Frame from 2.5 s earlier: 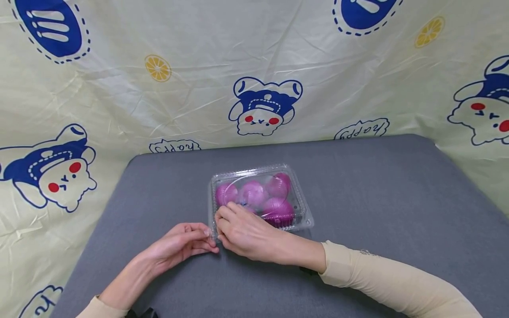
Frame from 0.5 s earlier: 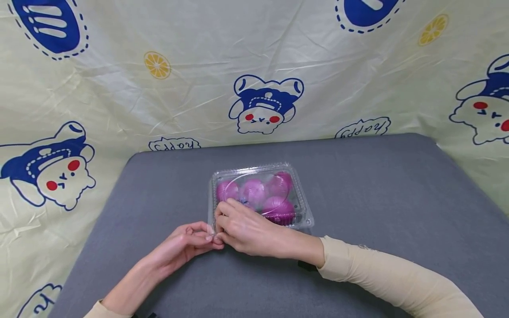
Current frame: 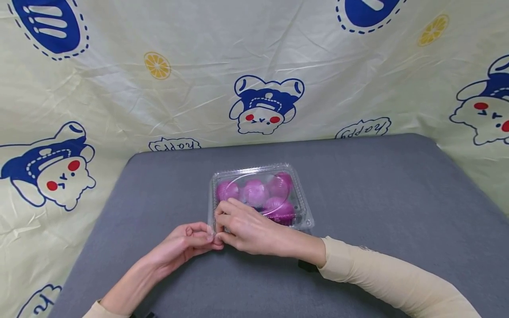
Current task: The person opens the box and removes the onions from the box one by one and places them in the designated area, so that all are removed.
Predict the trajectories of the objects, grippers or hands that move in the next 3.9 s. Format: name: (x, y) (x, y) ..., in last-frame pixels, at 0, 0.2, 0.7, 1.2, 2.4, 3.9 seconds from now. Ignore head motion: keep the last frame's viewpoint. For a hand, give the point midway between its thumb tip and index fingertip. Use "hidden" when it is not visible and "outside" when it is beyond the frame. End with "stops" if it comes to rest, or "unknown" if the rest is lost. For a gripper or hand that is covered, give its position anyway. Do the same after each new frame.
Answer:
right hand: (235, 235) (233, 235) (234, 232) (235, 227) (250, 218) (293, 209)

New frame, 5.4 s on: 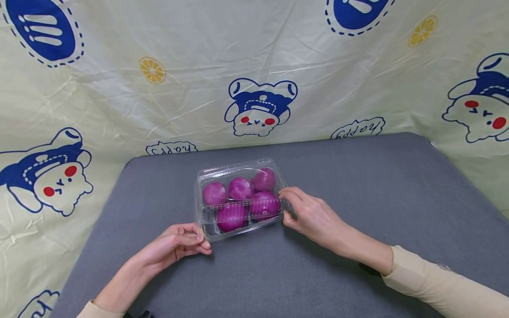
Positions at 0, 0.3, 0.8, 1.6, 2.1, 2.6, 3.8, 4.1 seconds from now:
right hand: (297, 203) (299, 199) (295, 205) (290, 214) (287, 217) (285, 189) (289, 132) (290, 126)

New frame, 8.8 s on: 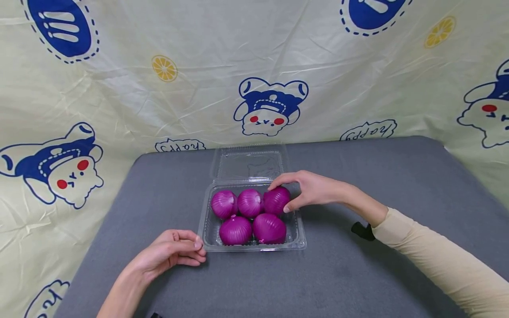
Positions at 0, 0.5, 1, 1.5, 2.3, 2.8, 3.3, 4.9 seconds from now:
purple onion: (277, 200) (278, 194) (290, 189) (309, 182) (329, 174) (334, 176) (336, 180) (334, 183)
right hand: (289, 200) (292, 189) (306, 182) (325, 175) (342, 171) (348, 177) (347, 177) (334, 180)

